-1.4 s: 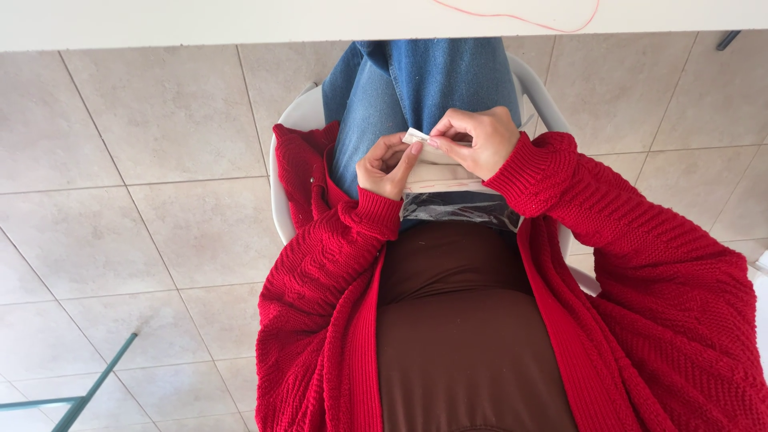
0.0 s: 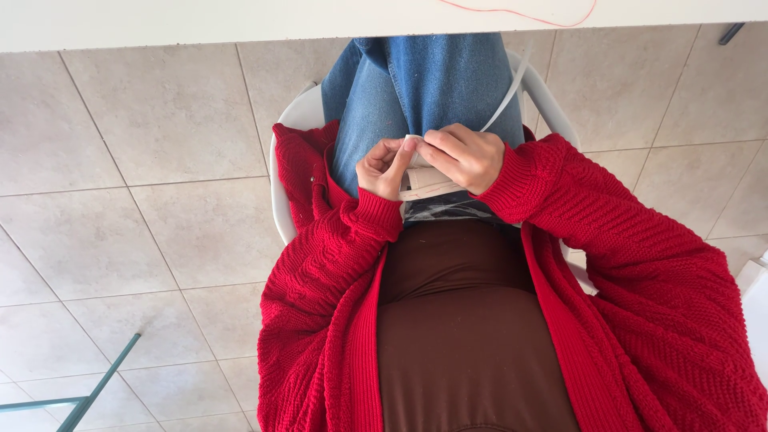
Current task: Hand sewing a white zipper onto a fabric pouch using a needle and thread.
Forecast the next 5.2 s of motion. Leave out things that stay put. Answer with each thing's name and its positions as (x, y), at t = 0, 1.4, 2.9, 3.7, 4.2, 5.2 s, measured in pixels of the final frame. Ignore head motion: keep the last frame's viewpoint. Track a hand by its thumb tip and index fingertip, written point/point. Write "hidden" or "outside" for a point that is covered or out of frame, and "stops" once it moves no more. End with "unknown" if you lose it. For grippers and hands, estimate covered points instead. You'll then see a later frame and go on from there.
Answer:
white zipper strip: (486, 127) (488, 134) (496, 131) (462, 150) (465, 151) (466, 160)
beige fabric and clear plastic pouch: (446, 196) (474, 180) (476, 178) (469, 188) stops
sewing needle with pink thread: hidden outside (697, 99) (436, 145) (438, 146) (441, 155)
left hand: (411, 142)/(412, 143) (419, 150)/(419, 148) (418, 151)/(418, 149) (434, 160)/(434, 155) (434, 161)/(435, 157) (435, 165)/(441, 164)
right hand: (419, 141)/(419, 147) outside (709, 91)/(713, 98) (442, 125)/(442, 138) (441, 119)/(444, 140) (440, 137)/(450, 151)

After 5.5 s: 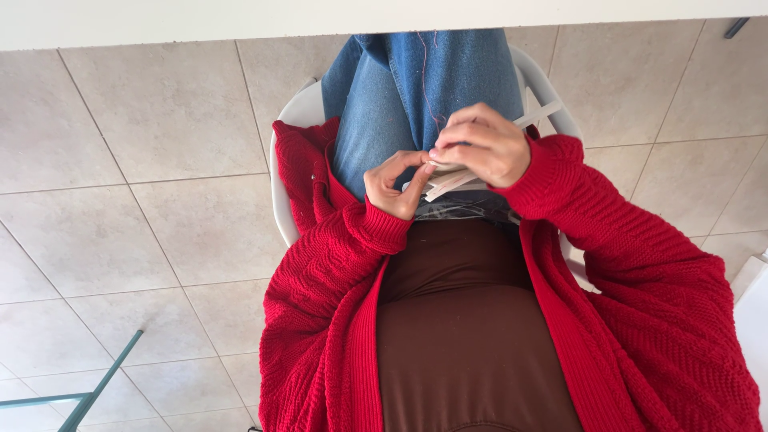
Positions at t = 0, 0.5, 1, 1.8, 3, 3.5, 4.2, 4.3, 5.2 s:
white zipper strip: (518, 124) (501, 130) (491, 130) (494, 138) (495, 137) (504, 135) (519, 128) (520, 131) (501, 141)
beige fabric and clear plastic pouch: (466, 190) (455, 195) (474, 175) (450, 203) (506, 162) (511, 167) (459, 193) (463, 192) (448, 197)
sewing needle with pink thread: (433, 156) (425, 159) (541, 289) (433, 180) (429, 181) (430, 172) (431, 159) (434, 158) (434, 169)
left hand: (431, 162)/(435, 161) (427, 164)/(428, 159) (418, 150)/(417, 151) (419, 164)/(418, 160) (421, 168)/(418, 168) (426, 165)/(425, 169) (420, 167)/(417, 165) stops
right hand: (434, 147)/(440, 156) (427, 164)/(423, 167) (598, 321)/(580, 313) (439, 175)/(447, 172) (435, 186)/(440, 191) (433, 179)/(437, 188) (447, 153)/(452, 159) (439, 150)/(447, 152) (440, 170)/(441, 170)

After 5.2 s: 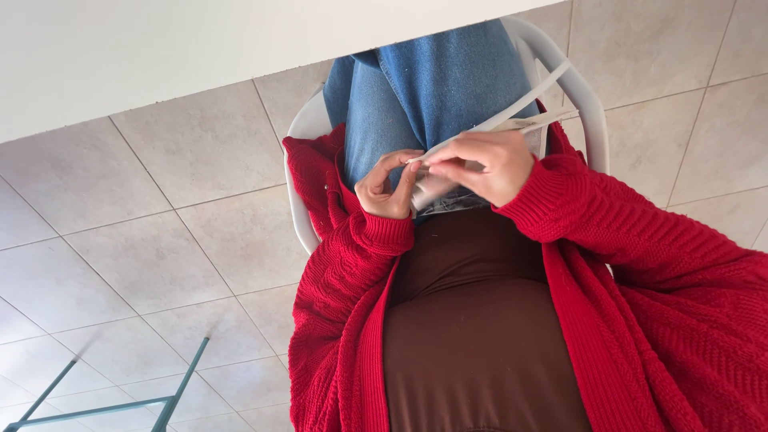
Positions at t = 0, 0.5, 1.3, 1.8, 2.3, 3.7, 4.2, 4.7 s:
white zipper strip: (494, 121) (491, 119) (481, 111) (477, 111) (482, 119) (494, 126) (474, 142) (519, 111)
beige fabric and clear plastic pouch: (450, 187) (511, 145) (509, 142) (500, 145) (491, 151) (485, 164) (486, 168) (472, 183)
sewing needle with pink thread: (422, 164) (428, 172) (430, 176) (433, 182) (433, 176) hidden (464, 114) (445, 156)
left hand: (419, 161)/(415, 159) (421, 160)/(416, 159) (426, 163)/(429, 163) (428, 171)/(432, 170) (427, 173)/(431, 171) (422, 167)/(424, 165) (427, 169)/(428, 165) (427, 163)/(428, 158)
right hand: (430, 164)/(430, 165) (437, 177)/(439, 180) (433, 177)/(435, 179) (438, 189)/(440, 191) (437, 199)/(439, 195) unknown

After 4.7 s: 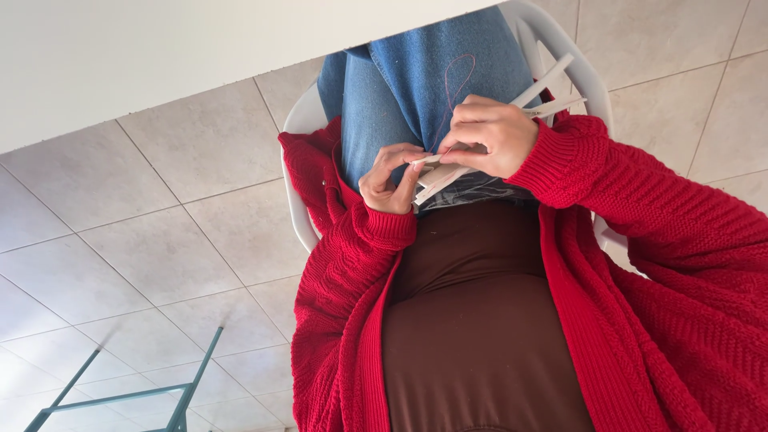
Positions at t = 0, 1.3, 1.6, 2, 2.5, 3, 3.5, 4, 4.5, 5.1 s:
white zipper strip: (518, 103) (516, 89) (513, 89) (513, 89) (510, 97) (520, 93) (503, 107) (478, 100) (449, 121) (513, 88)
beige fabric and clear plastic pouch: (470, 180) (463, 169) (463, 167) (461, 169) (460, 171) (469, 167) (457, 184) (479, 141) (483, 147) (467, 164)
sewing needle with pink thread: (442, 152) (435, 143) (437, 155) (435, 157) (430, 152) (431, 143) (419, 154) (622, 244) (431, 115) (435, 135)
left hand: (424, 160)/(424, 155) (426, 164)/(430, 172) (427, 168)/(430, 173) (427, 165)/(428, 171) (424, 160)/(427, 160) (424, 157)/(425, 157) (418, 151)/(419, 152) (404, 137)/(404, 137) (407, 143)/(410, 144) (411, 138)/(413, 139)
right hand: (437, 151)/(444, 151) (447, 141)/(443, 148) (439, 137)/(445, 146) (432, 137)/(441, 148) (436, 138)/(439, 147) (433, 131)/(429, 137) (424, 160)/(425, 160) (654, 224)/(617, 237) (441, 122)/(446, 119) (429, 135)/(440, 135)

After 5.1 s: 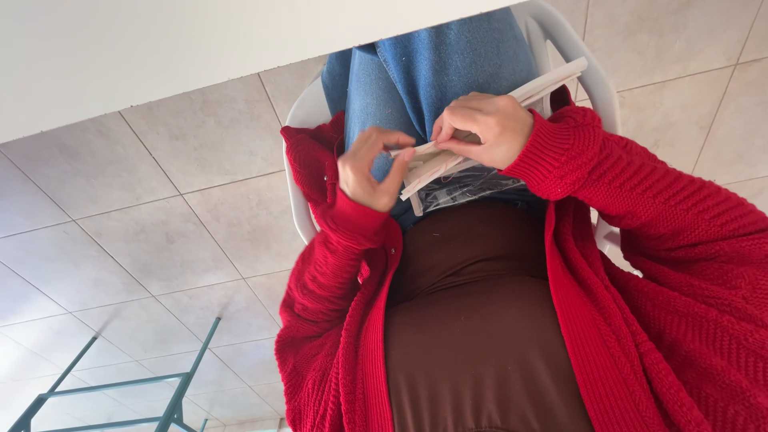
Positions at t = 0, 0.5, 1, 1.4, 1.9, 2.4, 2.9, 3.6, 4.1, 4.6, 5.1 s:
white zipper strip: (516, 97) (511, 99) (489, 105) (484, 107) (483, 104) (484, 104) (474, 98) (498, 80) (490, 114) (487, 110) (534, 90)
beige fabric and clear plastic pouch: (468, 172) (462, 174) (487, 146) (457, 182) (446, 180) (444, 183) (502, 136) (460, 184) (497, 154) (499, 155) (487, 175)
sewing needle with pink thread: (437, 142) (430, 143) (545, 313) (438, 165) (427, 153) (424, 151) (425, 157) (445, 153) (502, 11) (473, 90) (451, 148)
left hand: (412, 144)/(414, 145) (421, 146)/(419, 145) (414, 135)/(414, 138) (418, 144)/(412, 143) (411, 149)/(407, 148) (412, 147)/(408, 148) (419, 158)/(419, 158) (429, 174)/(431, 172) (439, 160)/(436, 159) (435, 160)/(436, 159) (433, 157)/(437, 155)
right hand: (431, 141)/(441, 141) (430, 142)/(438, 141) (563, 313)/(562, 308) (446, 185)/(451, 180) (434, 157)/(439, 153) (435, 161)/(439, 159) (429, 162)/(433, 162) (442, 153)/(451, 152) outside/(496, 13) (475, 61)/(471, 60) (448, 155)/(456, 151)

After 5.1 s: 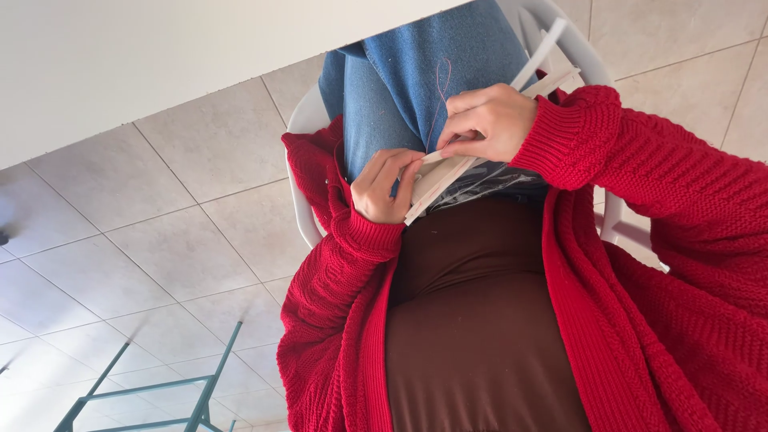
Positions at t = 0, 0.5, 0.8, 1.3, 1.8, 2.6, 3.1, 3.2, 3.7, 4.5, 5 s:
white zipper strip: (518, 82) (518, 96) (517, 93) (519, 98) (517, 102) (512, 110) (512, 107) (513, 108) (523, 95) (476, 122) (472, 108)
beige fabric and clear plastic pouch: (478, 172) (470, 178) (467, 170) (460, 168) (460, 171) (456, 179) (452, 181) (452, 181) (460, 173) (488, 136) (481, 143)
sewing needle with pink thread: (442, 146) (439, 149) (435, 140) (443, 158) (440, 161) (435, 161) (431, 159) (430, 159) (438, 155) (421, 197) (537, 238)
left hand: (420, 157)/(424, 155) (432, 155)/(431, 154) (433, 163)/(435, 169) (426, 166)/(431, 173) (428, 168)/(434, 175) (428, 167)/(432, 166) (427, 165)/(428, 165) (428, 164)/(428, 164) (429, 165)/(430, 166) (417, 157)/(420, 153) (414, 149)/(416, 144)
right hand: (439, 153)/(446, 148) (435, 152)/(449, 148) (444, 134)/(446, 141) (447, 139)/(446, 150) (442, 141)/(445, 156) (443, 149)/(439, 157) (440, 151)/(436, 157) (439, 152)/(435, 157) (432, 132)/(447, 137) (424, 199)/(427, 201) (582, 239)/(557, 243)

